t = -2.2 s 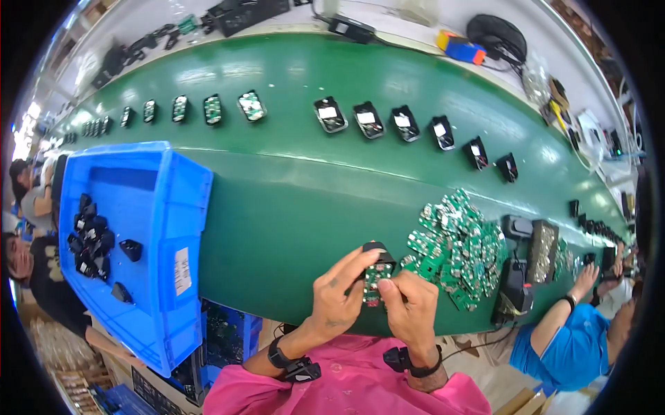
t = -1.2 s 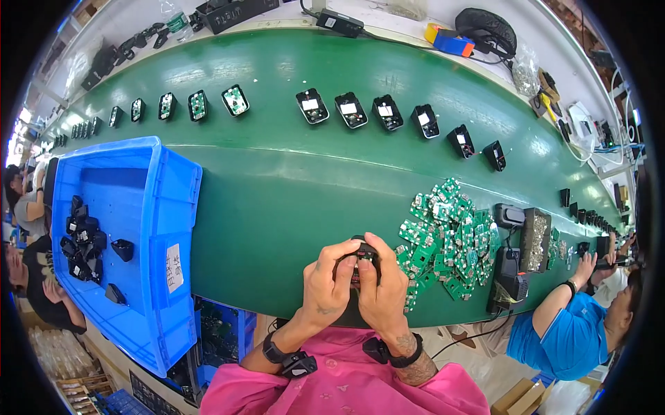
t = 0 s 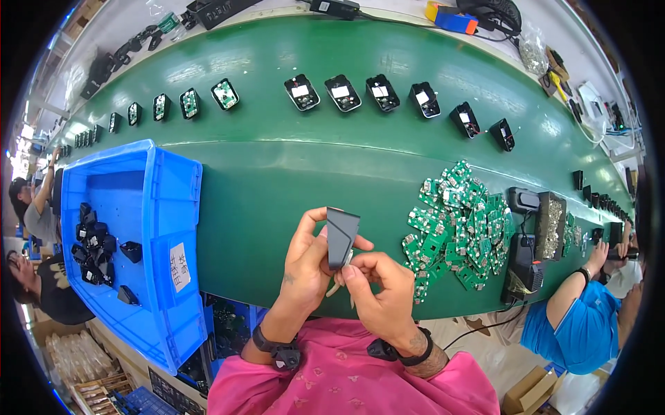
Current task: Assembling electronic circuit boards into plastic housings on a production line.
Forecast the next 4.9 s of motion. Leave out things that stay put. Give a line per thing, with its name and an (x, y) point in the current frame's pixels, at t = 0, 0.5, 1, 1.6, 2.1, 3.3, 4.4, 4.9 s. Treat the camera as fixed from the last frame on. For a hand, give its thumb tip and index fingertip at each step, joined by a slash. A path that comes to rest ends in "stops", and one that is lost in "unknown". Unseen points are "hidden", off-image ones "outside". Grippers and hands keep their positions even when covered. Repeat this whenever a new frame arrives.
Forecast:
black plastic housing: (341, 238) (301, 192) (261, 88) (238, 91) stops
green circuit board: hidden (293, 193) (261, 87) (237, 90) stops
black plastic housing: (301, 92) (301, 92) (301, 92) (289, 89) (295, 206) (371, 271) (379, 263) (372, 260)
left hand: (323, 226)/(336, 213) (285, 182)/(287, 174) (254, 86)/(247, 83) (301, 109)/(279, 79) (278, 215)/(295, 179) (382, 288)/(375, 233) (374, 275)/(377, 236) (370, 275)/(370, 234)
right hand: (350, 268)/(351, 267) (356, 272)/(358, 274) (377, 247)/(383, 251) (412, 235)/(414, 234) (410, 263)/(423, 240) (379, 274)/(392, 242) (383, 281)/(377, 274) (393, 277)/(396, 275)

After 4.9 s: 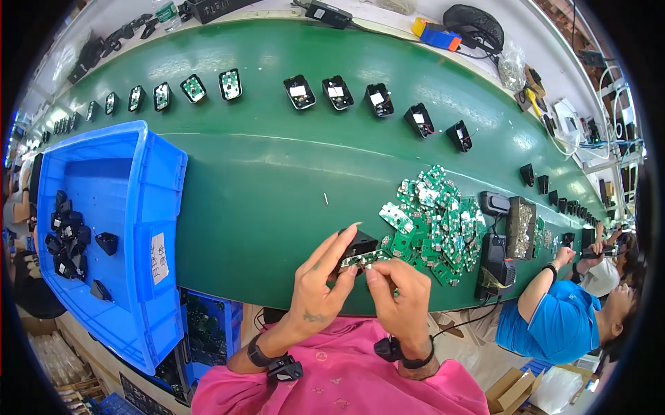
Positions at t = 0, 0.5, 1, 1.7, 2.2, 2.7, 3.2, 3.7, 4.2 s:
black plastic housing: (357, 249) (362, 254) (357, 249) (342, 259) (330, 256) (333, 246) (327, 239) (346, 261) (303, 211)
green circuit board: (364, 258) (368, 270) (363, 262) (346, 278) (318, 281) (332, 246) (326, 234) hidden hidden
left hand: (350, 269)/(351, 229) (353, 278)/(369, 243) (349, 268)/(358, 235) (338, 274)/(336, 240) (318, 263)/(321, 236) (324, 254)/(324, 231) (320, 237)/(320, 217) (340, 271)/(344, 263) (284, 209)/(301, 209)
right hand: (374, 270)/(376, 269) (374, 281)/(377, 281) (363, 269)/(368, 269) (339, 272)/(343, 273) (332, 276)/(337, 278) (341, 252)/(346, 245) (334, 238)/(330, 215) (336, 267)/(339, 246) (323, 271)/(331, 221)

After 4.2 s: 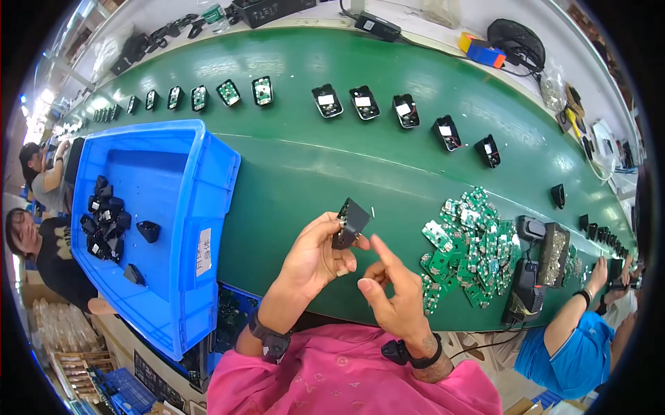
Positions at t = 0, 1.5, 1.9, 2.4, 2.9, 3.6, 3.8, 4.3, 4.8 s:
black plastic housing: (350, 223) (299, 97) stops
black plastic housing: (327, 101) (363, 193) (384, 255) (378, 248) (383, 252) (393, 254) (389, 249) (398, 265) (393, 259)
green circuit board: (437, 236) (434, 252) (411, 262) (390, 265) (390, 266) (392, 264) (393, 260) (398, 276) (396, 267)
left hand: (330, 219)/(347, 220) (345, 205)/(363, 170) (381, 264)/(390, 261) (387, 274)/(389, 259) (392, 294)/(379, 235) (384, 274)/(388, 234) (385, 271)/(384, 228) (383, 285)/(400, 237) (386, 278)/(398, 239)
right hand: (362, 282)/(375, 234) (423, 255)/(434, 243) (410, 265)/(414, 246) (393, 266)/(396, 244) (404, 263)/(403, 254) (395, 273)/(390, 269) (400, 276)/(398, 270) (403, 287)/(407, 287) (398, 277)/(400, 276)

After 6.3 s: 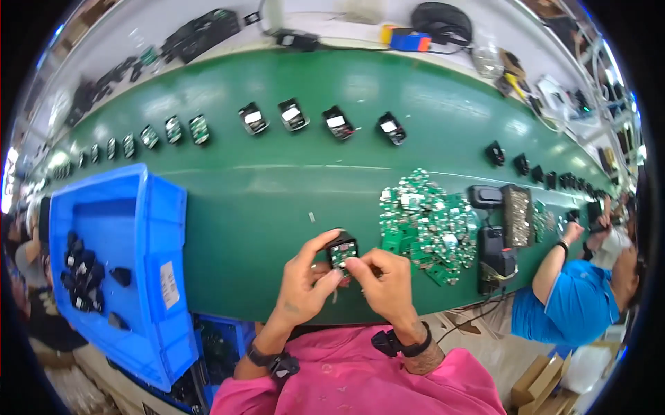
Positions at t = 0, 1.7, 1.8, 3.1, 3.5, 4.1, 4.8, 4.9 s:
black plastic housing: (342, 250) (213, 132) stops
green circuit board: (344, 256) (211, 131) stops
black plastic housing: (253, 117) (253, 117) (253, 117) (335, 273) (340, 276) (338, 265) (342, 254) (341, 256)
green circuit board: hidden hidden hidden (351, 248) (343, 257) (339, 274) stops
left hand: (336, 270)/(334, 232) (222, 123)/(198, 106) (228, 123)/(202, 102) (322, 275)/(335, 280) (336, 278)/(343, 286) (351, 294)/(336, 246) (346, 277)/(337, 238) (347, 277)/(338, 239)
right hand: (349, 262)/(356, 269) (330, 291)/(332, 280) (343, 281)/(348, 268) (363, 258)/(365, 247) (355, 268)/(355, 255) (356, 279)/(351, 272) (347, 276)/(342, 266) (345, 276)/(343, 268)

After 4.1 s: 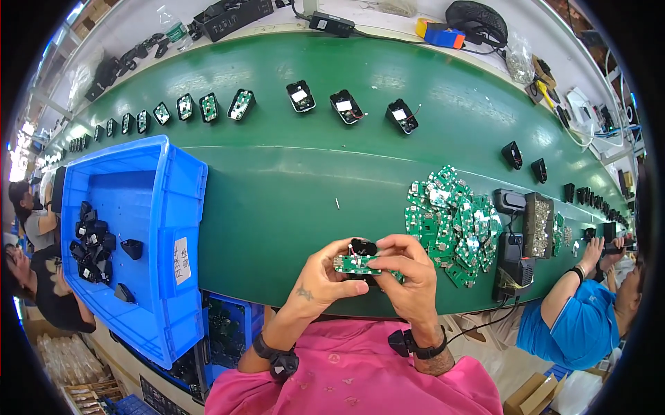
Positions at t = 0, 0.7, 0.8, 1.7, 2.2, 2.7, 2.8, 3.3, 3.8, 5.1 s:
green circuit board: (359, 265) (358, 261) (359, 262) (364, 269) (362, 265) (357, 263) (356, 265) (374, 278) (368, 265) (367, 244)
left hand: (369, 287)/(359, 234) (365, 269)/(360, 227) (366, 269)/(361, 228) (357, 279)/(363, 239) (357, 272)/(366, 235) (357, 280)/(351, 233) (357, 281)/(352, 236) (371, 283)/(380, 251) (360, 265)/(362, 233) (362, 244)/(366, 226)
right hand: (376, 272)/(371, 264) (367, 268)/(364, 257) (365, 267)/(364, 258) (374, 279)/(377, 278) (369, 278)/(373, 276) (368, 264)/(372, 264) (369, 266)/(374, 263) (373, 275)/(377, 280) (375, 266)/(380, 275) (374, 248)/(376, 219)

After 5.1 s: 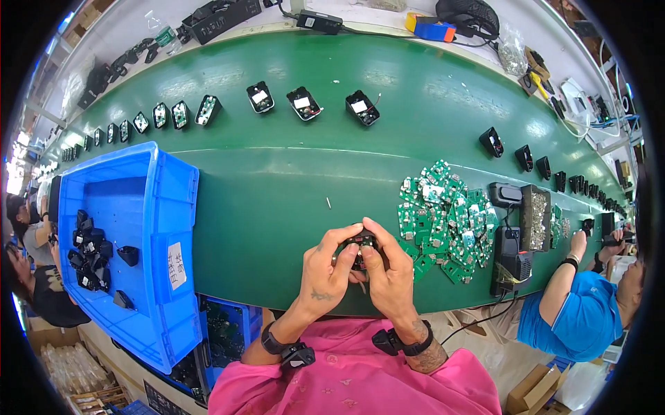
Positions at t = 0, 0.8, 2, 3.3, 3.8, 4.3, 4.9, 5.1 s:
black plastic housing: (359, 250) (387, 185) (297, 111) stops
green circuit board: (359, 247) (386, 185) (297, 110) stops
black plastic housing: (303, 104) (301, 99) (323, 267) (336, 252) (342, 247) (351, 247) (361, 248) (361, 251)
green circuit board: hidden hidden (401, 244) (356, 255) (350, 263) (353, 261) (366, 262) (364, 268)
left hand: (354, 247)/(357, 228) (323, 135)/(303, 94) (311, 275)/(331, 293) (366, 263)/(354, 257) (374, 276)/(347, 230) (348, 261)/(344, 227) (360, 269)/(351, 234) (359, 273)/(345, 236)
right hand: (366, 249)/(367, 220) (384, 211)/(397, 156) (411, 258)/(405, 240) (369, 271)/(362, 257) (369, 277)/(354, 265) (376, 271)/(370, 256) (381, 271)/(379, 269) (376, 277)/(378, 277)

